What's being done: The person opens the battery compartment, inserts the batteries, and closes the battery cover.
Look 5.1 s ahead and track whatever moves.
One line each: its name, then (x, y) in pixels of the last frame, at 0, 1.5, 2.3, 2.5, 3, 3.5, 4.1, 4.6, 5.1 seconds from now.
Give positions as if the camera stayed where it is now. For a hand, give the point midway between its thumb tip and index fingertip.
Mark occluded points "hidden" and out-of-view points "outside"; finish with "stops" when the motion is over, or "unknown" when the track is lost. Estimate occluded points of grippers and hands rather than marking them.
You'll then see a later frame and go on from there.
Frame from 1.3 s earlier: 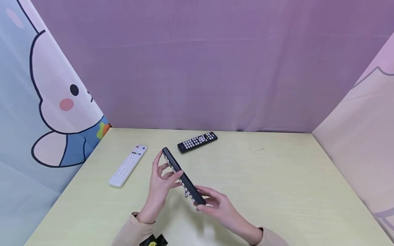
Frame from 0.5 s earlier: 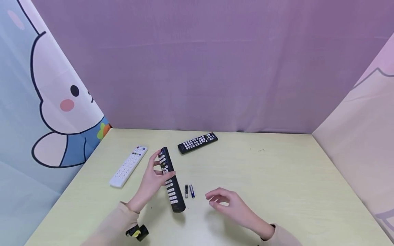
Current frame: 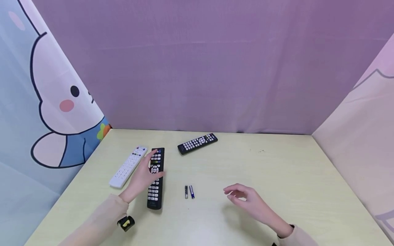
black remote with white buttons: (156, 178) (151, 171) (155, 172) (155, 172) (154, 172) (148, 169) stops
left hand: (158, 161) (157, 157) (160, 161) (160, 162) (160, 161) (165, 155) (179, 149) (186, 146) (190, 147)
right hand: (224, 194) (239, 192) (240, 192) (240, 192) (240, 193) (241, 194) (242, 193) (239, 193) (237, 193)

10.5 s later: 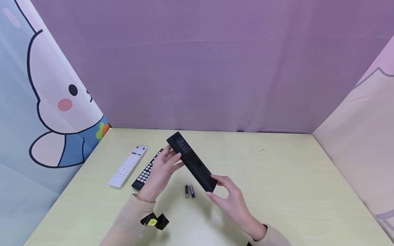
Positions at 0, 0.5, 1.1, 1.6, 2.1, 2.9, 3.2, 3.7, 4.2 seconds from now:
black remote with white buttons: (192, 162) (191, 165) (190, 167) (193, 169) (193, 171) (195, 173) (195, 173) (192, 173) (191, 173)
black battery cover: (206, 179) (205, 180) (203, 181) (207, 185) (207, 189) (208, 191) (208, 191) (212, 185) (218, 177)
left hand: (177, 148) (170, 145) (170, 147) (175, 150) (178, 152) (180, 154) (179, 154) (174, 154) (171, 154)
right hand: (208, 186) (206, 188) (206, 189) (201, 186) (200, 189) (202, 190) (202, 191) (209, 187) (216, 180)

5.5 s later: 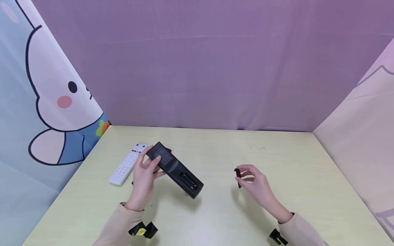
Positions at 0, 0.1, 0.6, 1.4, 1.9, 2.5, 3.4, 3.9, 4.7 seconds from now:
black remote with white buttons: (175, 170) (173, 170) (164, 169) (164, 167) (165, 165) (163, 162) (149, 172) (146, 176) (146, 177)
black battery cover: (238, 177) (239, 178) (239, 183) (242, 185) (242, 186) (242, 188) (243, 192) stops
left hand: (154, 153) (151, 153) (142, 153) (140, 154) (139, 154) (137, 153) (127, 157) (124, 160) (124, 161)
right hand: (236, 174) (237, 175) (236, 182) (238, 186) (238, 188) (238, 189) (211, 187) (197, 186) (186, 186)

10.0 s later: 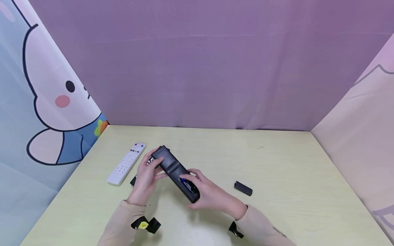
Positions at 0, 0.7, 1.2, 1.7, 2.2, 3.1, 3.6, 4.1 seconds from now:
black remote with white buttons: (177, 174) (176, 174) (175, 176) (174, 176) (170, 174) (153, 179) (147, 180) (145, 181)
blue and silver battery: (187, 185) (187, 187) (186, 186) (183, 186) (178, 186) (161, 189) (156, 191) (154, 191)
left hand: (159, 154) (158, 156) (158, 157) (155, 156) (150, 156) (132, 160) (126, 161) (123, 161)
right hand: (183, 191) (183, 192) (183, 193) (180, 194) (179, 193) (185, 184) (185, 181) (184, 184)

